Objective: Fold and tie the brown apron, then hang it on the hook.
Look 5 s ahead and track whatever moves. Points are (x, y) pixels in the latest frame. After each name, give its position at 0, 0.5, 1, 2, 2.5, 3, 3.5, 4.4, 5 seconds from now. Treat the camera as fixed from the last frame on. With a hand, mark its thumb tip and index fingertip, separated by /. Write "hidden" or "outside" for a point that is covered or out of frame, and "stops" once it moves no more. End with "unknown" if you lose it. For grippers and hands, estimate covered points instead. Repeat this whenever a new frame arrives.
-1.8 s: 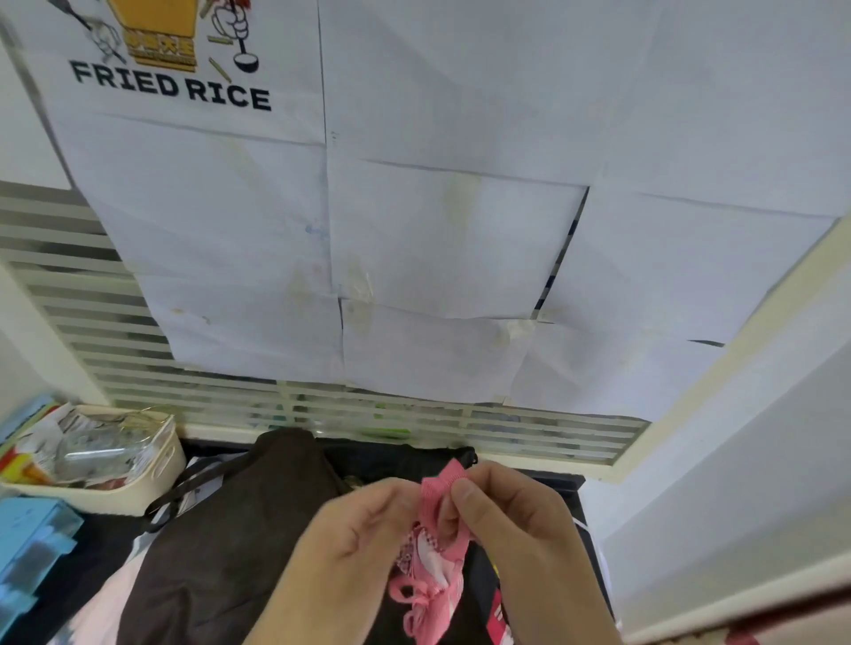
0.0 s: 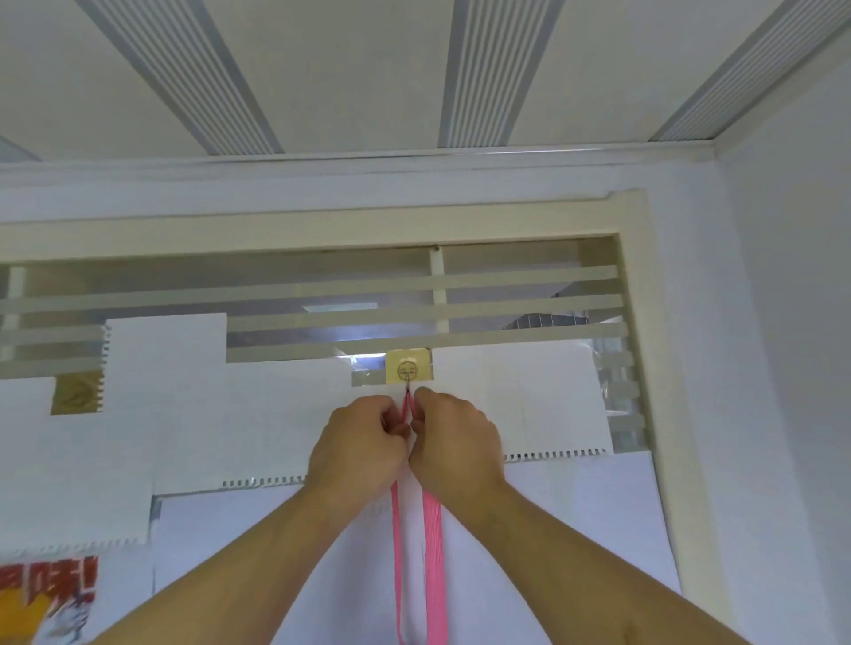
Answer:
pink checkered apron: (428, 565) outside stops

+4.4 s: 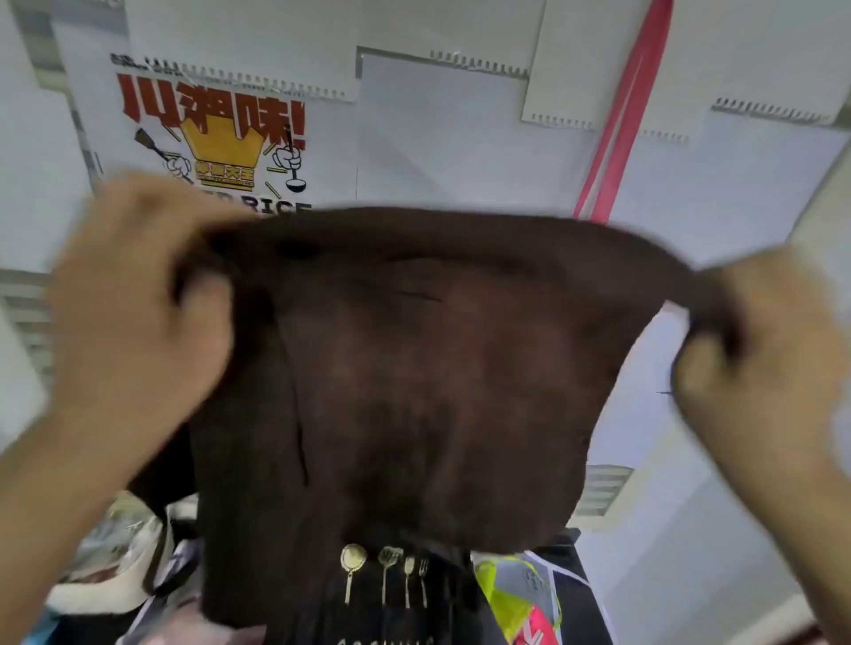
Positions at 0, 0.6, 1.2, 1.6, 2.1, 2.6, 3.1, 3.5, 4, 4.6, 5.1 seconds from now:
brown apron: (406, 392) (417, 535) (436, 529) outside outside outside outside outside (440, 572) (436, 586) (451, 618)
left hand: (236, 273)/(271, 245) (337, 415)/(343, 431) (311, 556)/(329, 556) outside (313, 601)/(315, 572) (318, 605)/(320, 586) (309, 619)/(320, 612) (378, 597)/(357, 620) (367, 481)/(382, 444) (373, 467)/(369, 450) (403, 509)/(393, 459)
right hand: (675, 336)/(652, 324) (606, 450)/(577, 428) (632, 622)/(590, 605) outside (501, 586)/(521, 579) (490, 579)/(516, 589) (524, 557)/(514, 542) (513, 569)/(510, 566) (542, 478)/(536, 473) (555, 480)/(546, 479) (561, 501)/(572, 469)

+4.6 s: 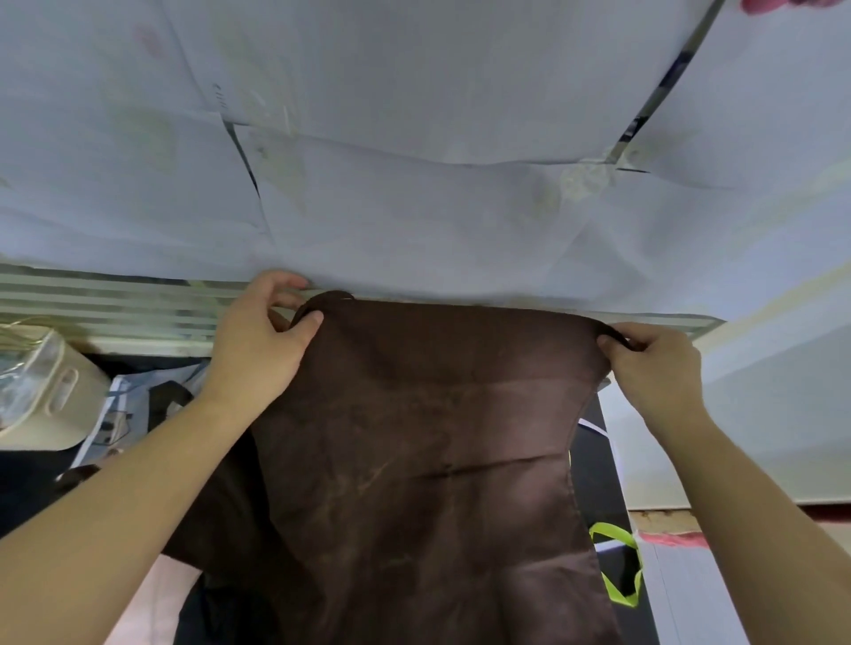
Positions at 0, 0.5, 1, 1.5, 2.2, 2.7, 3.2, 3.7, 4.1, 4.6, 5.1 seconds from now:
brown apron: (412, 472) (431, 505) (412, 527) (414, 534) (428, 519) (404, 507) (386, 530) (395, 581) (412, 577) (432, 533) (415, 543)
left hand: (320, 312)/(311, 286) (368, 372)/(355, 300) (314, 608)/outside (339, 644)/outside (350, 606)/(351, 614) (318, 604)/(309, 601) (255, 621)/(241, 616) (336, 576)/(337, 583) (394, 466)/(389, 450) (322, 424)/(327, 405) (389, 391)/(397, 390)
right hand: (609, 337)/(595, 335) (610, 366)/(638, 321) outside outside (686, 619)/(693, 616) (570, 594)/(565, 604) (586, 616)/(597, 622) (565, 568)/(553, 576) (567, 501)/(586, 494) (602, 404)/(597, 396) (538, 521)/(531, 511)

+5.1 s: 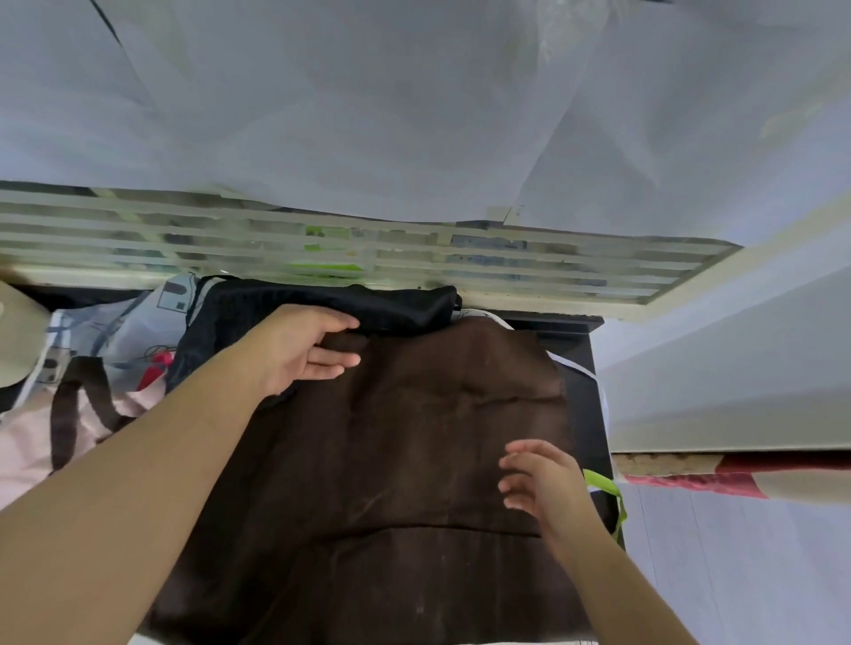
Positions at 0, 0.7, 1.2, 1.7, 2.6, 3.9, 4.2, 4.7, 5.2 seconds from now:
brown apron: (379, 485) (374, 466) (378, 465) (382, 447) (419, 399) (421, 433) (409, 438) (400, 437) (406, 427)
left hand: (347, 326)/(359, 325) (410, 524)/(376, 480) (283, 453)/(292, 468) (338, 495)/(328, 496) (345, 311)/(334, 306) (221, 543)/(223, 571) (171, 523)/(145, 518) (154, 505)/(138, 497) (238, 510)/(244, 479)
right hand: (511, 464)/(505, 454) (501, 550)/(511, 492) (616, 534)/(614, 536) (608, 450)/(601, 451) (627, 356)/(615, 354) (459, 507)/(460, 524) (304, 489)/(295, 499) (329, 494)/(327, 503) (331, 453)/(338, 462)

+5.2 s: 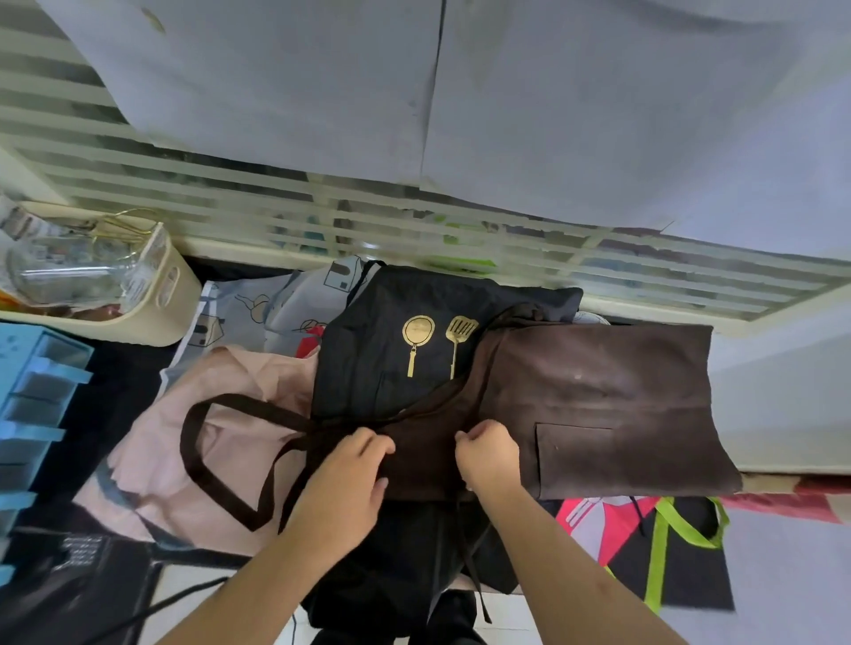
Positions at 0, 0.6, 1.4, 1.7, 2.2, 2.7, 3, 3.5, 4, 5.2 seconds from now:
brown apron: (532, 415) (550, 415) (541, 415) (541, 415) (545, 419) (539, 478) (517, 458) (511, 441) (503, 439) (499, 445)
left hand: (386, 474)/(393, 447) (372, 477)/(374, 431) (542, 512)/(550, 452) (531, 517)/(533, 461) (530, 478)/(516, 472) (447, 505)/(431, 516) (417, 419)/(420, 429) (516, 462)/(525, 436) (473, 396)/(464, 379) (503, 543)/(518, 545)
right hand: (459, 433)/(467, 441) (453, 347)/(437, 345) (602, 505)/(596, 441) (590, 509)/(580, 454) (615, 491)/(605, 448) (720, 524)/(702, 518) (743, 469)/(727, 469) (610, 474)/(604, 425) (601, 498)/(588, 443) (534, 487)/(524, 451)

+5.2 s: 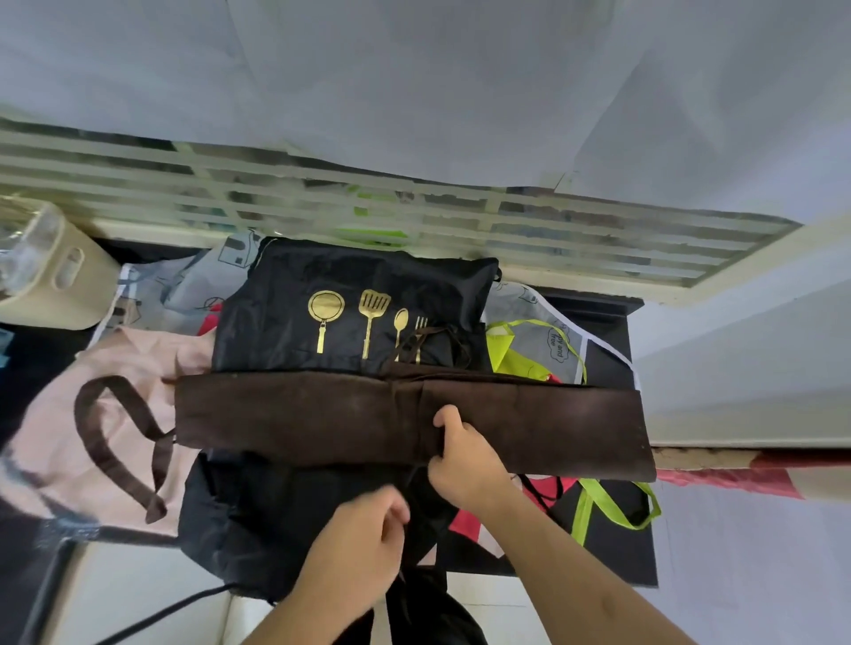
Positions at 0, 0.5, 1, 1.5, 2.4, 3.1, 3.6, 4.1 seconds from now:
brown apron: (406, 420) (405, 416) (403, 415) (425, 414) (319, 423) (291, 420) (315, 422) (376, 440)
left hand: (394, 519)/(407, 520) (412, 420)/(396, 369) (459, 447)/(455, 381) (432, 398)/(439, 386) (246, 408)/(246, 391) (265, 451)/(274, 410) (262, 443)/(258, 434) (290, 424)/(268, 372)
right hand: (440, 463)/(435, 427) (610, 465)/(644, 454) (646, 438)/(647, 432) (594, 432)/(600, 419) (418, 478)/(430, 408) (339, 472)/(332, 414) (399, 410)/(433, 404) (483, 430)/(485, 425)

